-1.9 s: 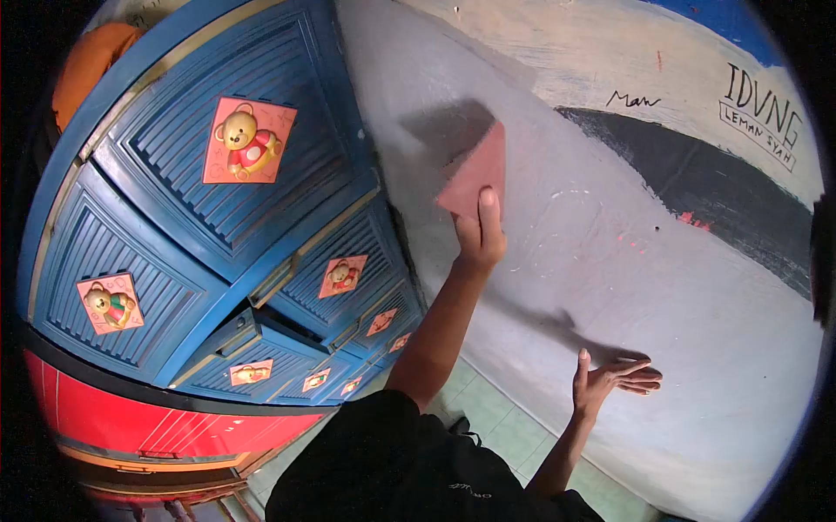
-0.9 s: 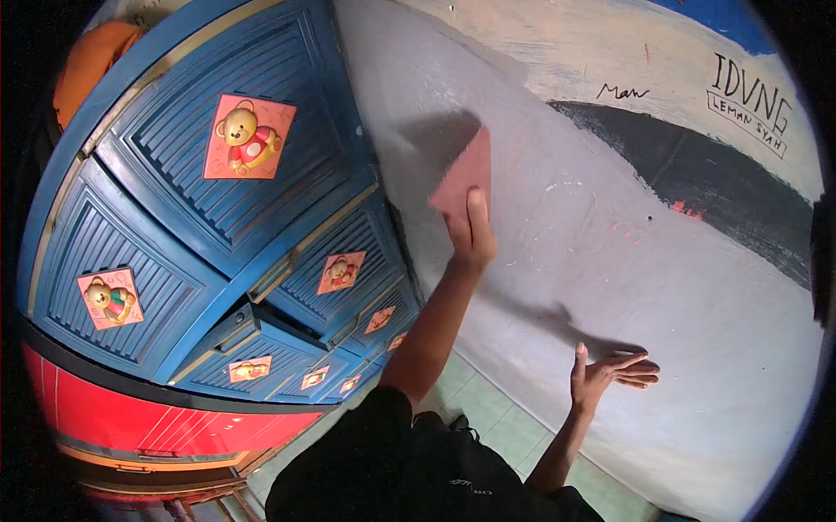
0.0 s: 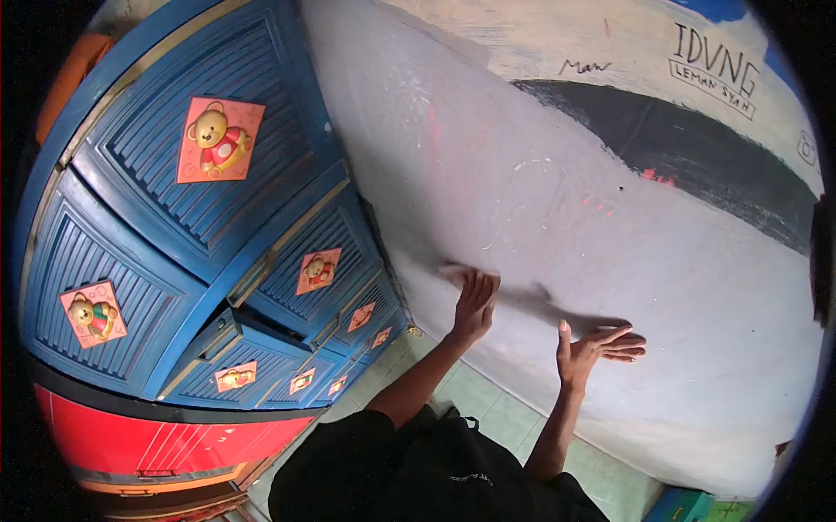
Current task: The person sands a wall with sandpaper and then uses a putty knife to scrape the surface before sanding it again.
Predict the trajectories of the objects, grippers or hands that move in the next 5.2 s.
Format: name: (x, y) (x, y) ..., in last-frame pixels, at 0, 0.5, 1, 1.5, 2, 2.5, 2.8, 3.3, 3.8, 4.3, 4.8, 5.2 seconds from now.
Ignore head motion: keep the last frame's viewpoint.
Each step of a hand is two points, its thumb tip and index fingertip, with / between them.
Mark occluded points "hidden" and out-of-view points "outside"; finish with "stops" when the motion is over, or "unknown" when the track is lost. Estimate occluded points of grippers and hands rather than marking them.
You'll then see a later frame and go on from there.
folded reddish-brown sandpaper: (468, 275) (491, 280) (507, 281) (513, 258) (519, 260) (513, 267) (504, 280) (501, 282) (507, 288) (507, 284) (505, 287) (505, 298)
left hand: (492, 296)/(491, 272) (508, 304)/(510, 281) (519, 307)/(525, 285) (529, 291)/(534, 260) (527, 296)/(539, 265) (529, 301)/(531, 264) (524, 308)/(528, 278) (515, 309)/(518, 280) (520, 312)/(524, 285) (521, 308)/(525, 282) (517, 310)/(521, 285) (514, 321)/(519, 298)

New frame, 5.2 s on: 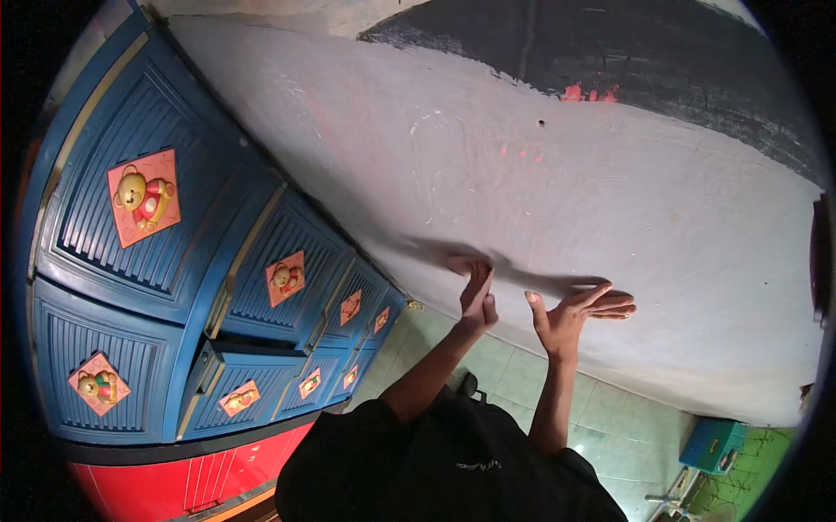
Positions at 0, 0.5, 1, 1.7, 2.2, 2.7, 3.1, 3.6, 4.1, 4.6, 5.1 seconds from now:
folded reddish-brown sandpaper: (470, 268) (479, 267) (479, 267) (484, 239) (481, 237) (492, 236) (449, 250) (419, 245) (410, 242) (418, 246) (415, 258)
left hand: (485, 291)/(486, 264) (497, 290)/(500, 260) (497, 291)/(500, 261) (501, 270)/(511, 244) (493, 270)/(502, 244) (503, 272)/(517, 250) (454, 269)/(467, 254) (419, 261)/(434, 247) (417, 259)/(434, 247) (441, 269)/(442, 246) (444, 267)/(431, 242)

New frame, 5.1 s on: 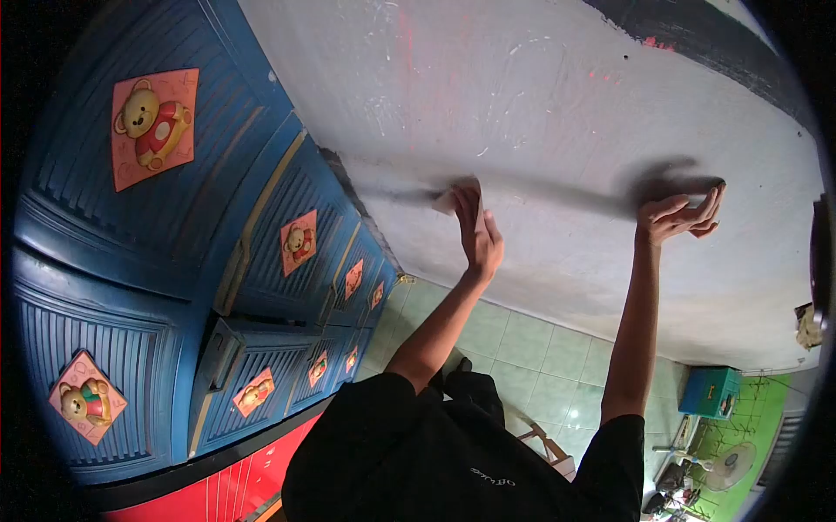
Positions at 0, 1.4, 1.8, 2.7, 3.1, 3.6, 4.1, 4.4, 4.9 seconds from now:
folded reddish-brown sandpaper: (457, 198) (430, 180) (470, 231) (440, 239) (421, 240) (415, 241) (416, 246) (417, 243) (405, 237)
left hand: (488, 204)/(471, 182) (453, 179)/(433, 161) (478, 222)/(473, 216) (424, 223)/(431, 214) (409, 225)/(417, 221) (404, 229)/(415, 226) (405, 235)/(415, 231) (404, 233)/(417, 229) (390, 227)/(402, 224)
right hand: (685, 191)/(713, 185) (683, 188)/(712, 183) (684, 189)/(712, 183) (681, 189)/(713, 184) (655, 192)/(689, 184) (524, 197)/(567, 186) (527, 204)/(566, 189) (529, 207)/(566, 192) (503, 204)/(565, 193)

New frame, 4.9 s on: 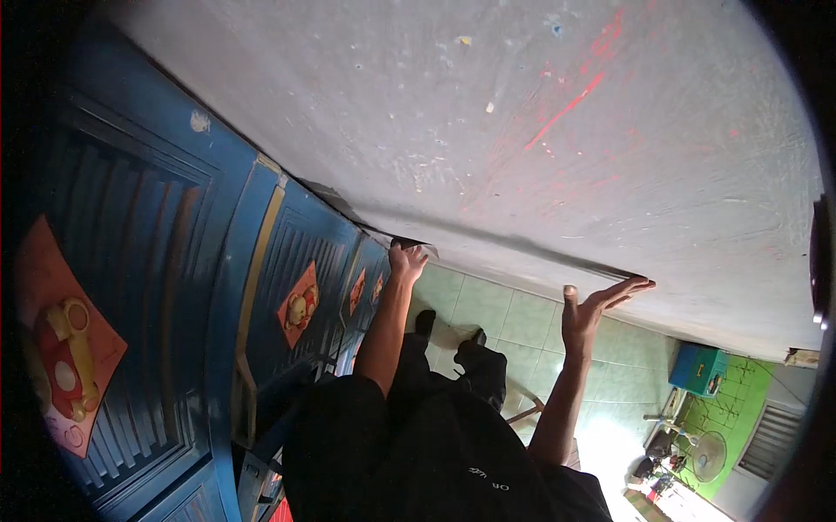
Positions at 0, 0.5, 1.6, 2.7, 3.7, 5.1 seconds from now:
folded reddish-brown sandpaper: (414, 247) (400, 244) (407, 245) (454, 252) (458, 255) (405, 241)
left hand: (396, 237)/(409, 230) (386, 232)/(397, 225) (391, 235)/(403, 226) (438, 244)/(454, 236) (447, 244)/(462, 241) (387, 227)/(398, 221)
right hand: (572, 283)/(641, 273) (535, 278)/(636, 272) (542, 268)/(641, 275) (544, 263)/(641, 274) (546, 263)/(640, 277) (555, 261)/(640, 273)

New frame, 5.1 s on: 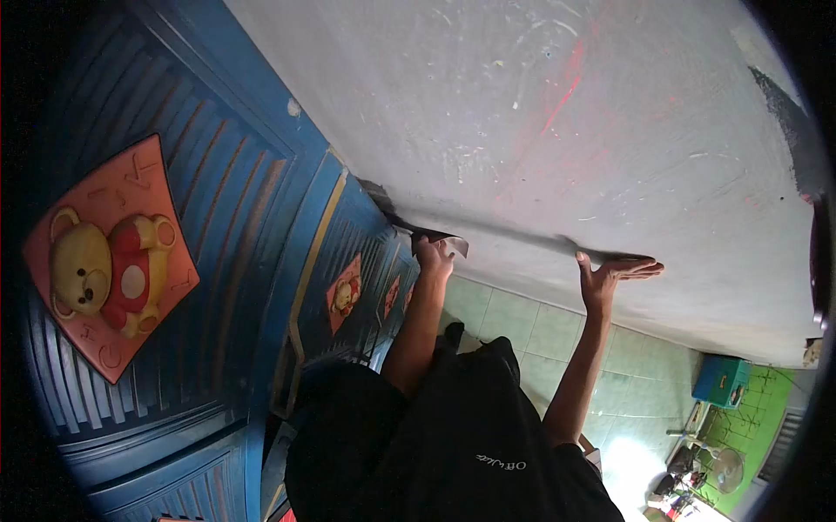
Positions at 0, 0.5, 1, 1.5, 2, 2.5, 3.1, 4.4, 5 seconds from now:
folded reddish-brown sandpaper: (440, 243) (434, 235) (440, 231) (428, 216) (413, 207) (397, 190) (413, 215) (405, 198) (397, 181)
left hand: (424, 229)/(434, 226) (418, 227)/(430, 220) (426, 222)/(438, 214) (431, 219)/(439, 211) (428, 206)/(406, 188) (414, 197)/(407, 189) (426, 224)/(411, 209) (420, 211)/(415, 200) (413, 195)/(400, 182)

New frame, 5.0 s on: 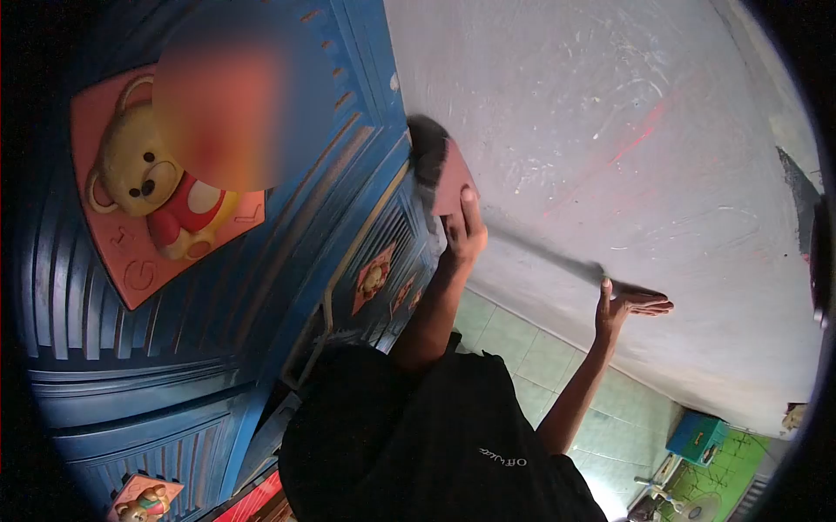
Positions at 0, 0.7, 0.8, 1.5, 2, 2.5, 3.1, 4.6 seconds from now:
folded reddish-brown sandpaper: (453, 179) (459, 224) (455, 208) (455, 203) (472, 210) (491, 217) (481, 237) (559, 268)
left hand: (465, 195)/(457, 181) (467, 226)/(460, 205) (470, 216)/(456, 203) (469, 215)/(463, 205) (481, 214)/(477, 209) (499, 225)/(492, 209) (489, 236)/(481, 215) (572, 289)/(577, 268)

